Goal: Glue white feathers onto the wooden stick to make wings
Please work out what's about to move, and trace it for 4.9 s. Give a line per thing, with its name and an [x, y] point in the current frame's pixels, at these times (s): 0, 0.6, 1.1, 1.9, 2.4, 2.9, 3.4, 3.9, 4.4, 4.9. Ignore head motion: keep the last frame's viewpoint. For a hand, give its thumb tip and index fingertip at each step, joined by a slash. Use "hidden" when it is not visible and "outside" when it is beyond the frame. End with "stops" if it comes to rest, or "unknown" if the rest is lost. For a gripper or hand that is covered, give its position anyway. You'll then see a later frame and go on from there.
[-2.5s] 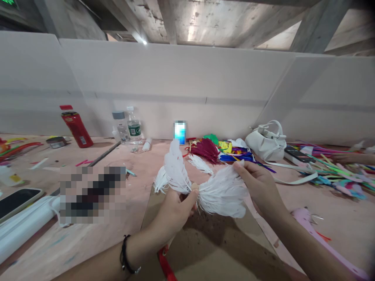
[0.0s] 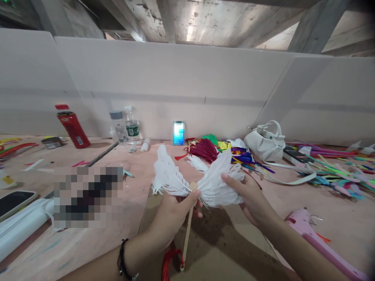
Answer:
wooden stick with white feather wings: [194, 188] [192, 187] [192, 195] [187, 184] [186, 189] [187, 187] [194, 191] [206, 210] [199, 213] [198, 210]
bunch of white feathers: [157, 185] [157, 185] [157, 185] [157, 185] [157, 185] [157, 185] [157, 185] [157, 185] [165, 172] [157, 172]
left hand: [200, 190]/[199, 198] [200, 189]/[196, 200] [200, 194]/[194, 203] [193, 185]/[191, 189] [193, 191]/[191, 195] [194, 188]/[193, 198] [203, 192]/[199, 197] [160, 160]/[158, 169] [156, 187]/[155, 187] [153, 185]/[153, 182]
right hand: [223, 172]/[222, 168] [230, 166]/[230, 173] [234, 161]/[236, 168] [228, 163]/[227, 168] [228, 162]/[226, 175] [193, 247]/[192, 248] [187, 242]/[186, 248] [206, 262]/[202, 262] [212, 212]/[208, 212] [203, 183]/[201, 188]

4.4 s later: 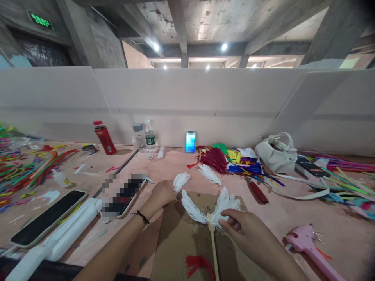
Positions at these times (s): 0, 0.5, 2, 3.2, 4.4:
bunch of white feathers: [181, 181] [176, 182] [206, 188] [227, 180] [227, 180]
single white feather: hidden hidden hidden [194, 177] [184, 182]
left hand: [173, 192]/[172, 192] [171, 191]/[171, 189] [205, 205]/[201, 201] [194, 187]/[196, 192] [198, 193]/[197, 198]
right hand: [220, 220]/[217, 219] [213, 194]/[211, 198] [202, 198]/[203, 200] unknown

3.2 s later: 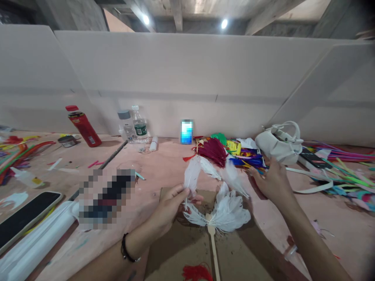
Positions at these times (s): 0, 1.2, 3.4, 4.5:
single white feather: [192, 176] [180, 182] [172, 220] [175, 245]
left hand: [193, 188]/[195, 193] [197, 196]/[195, 200] unknown

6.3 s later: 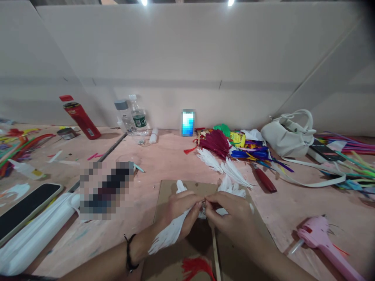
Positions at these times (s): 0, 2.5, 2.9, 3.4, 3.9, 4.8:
single white feather: [171, 232] [184, 206] [206, 181] [223, 181] [226, 174] [235, 173]
left hand: [202, 205]/[209, 209] [206, 205]/[207, 194] [211, 205]/[209, 218] [206, 210]/[207, 193] [196, 229]/[201, 220] [207, 216]/[207, 210]
right hand: [210, 202]/[205, 206] [268, 167]/[266, 159] [210, 200]/[208, 192] [210, 188]/[211, 195] [218, 181]/[218, 185] [222, 182]/[220, 180]

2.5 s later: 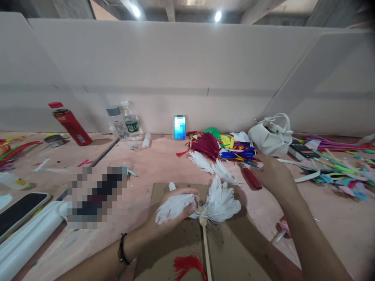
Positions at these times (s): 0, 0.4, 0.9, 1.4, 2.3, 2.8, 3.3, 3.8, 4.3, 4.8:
wooden stick with white feather wings: [203, 215] [203, 215] [203, 215] [197, 210] [195, 212] [195, 214] [194, 217] [194, 215] [192, 210] [182, 190]
single white feather: [175, 207] [195, 181] [211, 181] [215, 174] [221, 172] [211, 179] [209, 180] [210, 180] [204, 177] [177, 160]
left hand: [195, 204]/[197, 194] [200, 203]/[199, 217] [196, 209]/[198, 194] [187, 229]/[192, 220] [197, 215]/[198, 210] [199, 216]/[196, 220] [199, 216]/[193, 224] [197, 214]/[193, 218] [199, 209]/[189, 220] [184, 188]/[181, 198]
right hand: [253, 166]/[251, 159] [199, 199]/[198, 192] [199, 187]/[201, 195] [207, 181]/[207, 185] [209, 181]/[208, 179] [201, 189]/[201, 187] [199, 193]/[201, 192] [202, 186]/[205, 187] [226, 166]/[227, 168] [235, 167]/[235, 168]

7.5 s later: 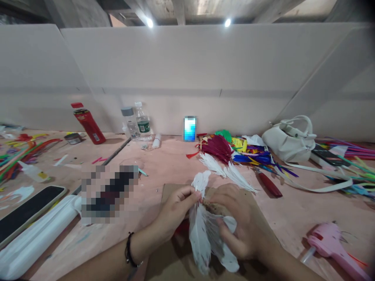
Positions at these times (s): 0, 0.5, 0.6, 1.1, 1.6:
single white feather: [199, 238] [186, 248] [177, 251] [209, 207] [200, 206]
left hand: [203, 193]/[199, 204] [215, 215]/[206, 226] [212, 214]/[205, 227] [207, 210]/[205, 219] [212, 212]/[212, 203]
right hand: [219, 216]/[207, 203] [208, 201]/[217, 216] [208, 200]/[215, 214] [211, 198]/[220, 209] [209, 203]/[217, 215]

